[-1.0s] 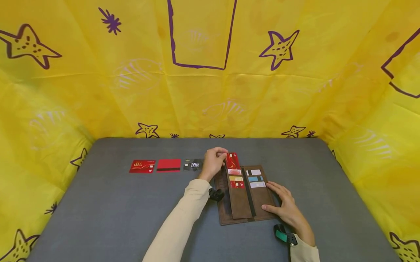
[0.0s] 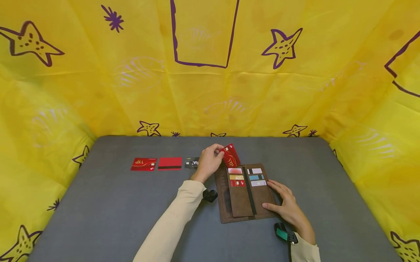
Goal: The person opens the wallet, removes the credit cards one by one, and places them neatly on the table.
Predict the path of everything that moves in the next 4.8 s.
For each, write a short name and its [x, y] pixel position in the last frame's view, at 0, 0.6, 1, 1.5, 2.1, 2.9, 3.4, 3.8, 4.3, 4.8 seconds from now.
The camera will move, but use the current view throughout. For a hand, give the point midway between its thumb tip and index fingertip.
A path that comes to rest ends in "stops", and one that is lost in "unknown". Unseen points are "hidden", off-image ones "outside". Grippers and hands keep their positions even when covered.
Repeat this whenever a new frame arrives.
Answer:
red VIP card: [231, 156] [226, 152] [223, 158] [214, 165] [205, 173] [196, 181] stops
left hand: [222, 151] [215, 150] [212, 155] [203, 162] [193, 171] [182, 180] [184, 184] [184, 181] stops

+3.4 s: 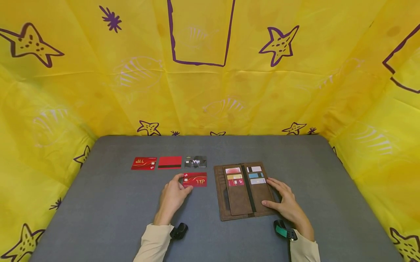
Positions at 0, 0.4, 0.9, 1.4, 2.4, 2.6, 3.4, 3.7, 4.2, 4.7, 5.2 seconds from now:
left hand: [184, 182] [184, 180] [185, 179] [187, 179] [193, 175] [200, 174] [223, 175] [225, 171] [229, 170] [228, 171] [226, 167]

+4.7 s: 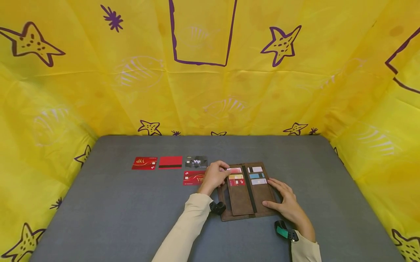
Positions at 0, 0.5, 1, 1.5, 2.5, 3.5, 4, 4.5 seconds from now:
white card with pink-red circles: [234, 171] [234, 169] [233, 170] [233, 169] [233, 167] [232, 160] [224, 162] [220, 164]
left hand: [229, 171] [227, 168] [228, 169] [228, 167] [227, 165] [223, 155] [217, 157] [212, 161]

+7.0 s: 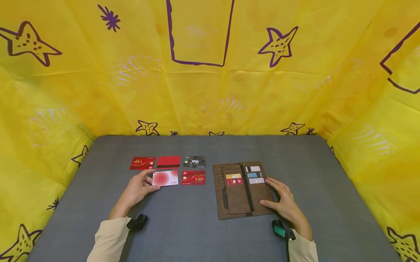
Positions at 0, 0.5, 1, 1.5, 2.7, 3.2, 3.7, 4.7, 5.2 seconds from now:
left hand: [153, 180] [154, 180] [155, 180] [155, 180] [201, 182] [216, 182] [222, 182] [226, 178] [227, 177]

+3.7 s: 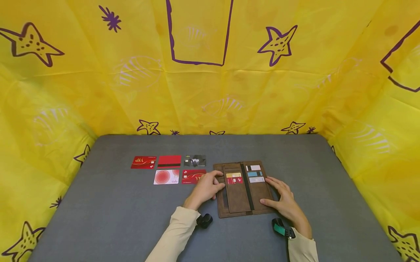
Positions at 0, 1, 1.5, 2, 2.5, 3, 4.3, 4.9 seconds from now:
left hand: [222, 181] [226, 177] [227, 176] [227, 177] [225, 175] [226, 175] [225, 174] [224, 171]

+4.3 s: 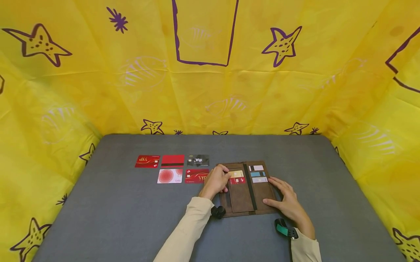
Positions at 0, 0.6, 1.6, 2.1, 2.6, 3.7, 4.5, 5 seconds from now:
gold card: [236, 174] [236, 172] [235, 169] [232, 164] [227, 165] [206, 167] [185, 168] [168, 167]
left hand: [228, 174] [227, 171] [228, 166] [223, 159] [219, 160] [198, 164] [174, 168] [157, 168]

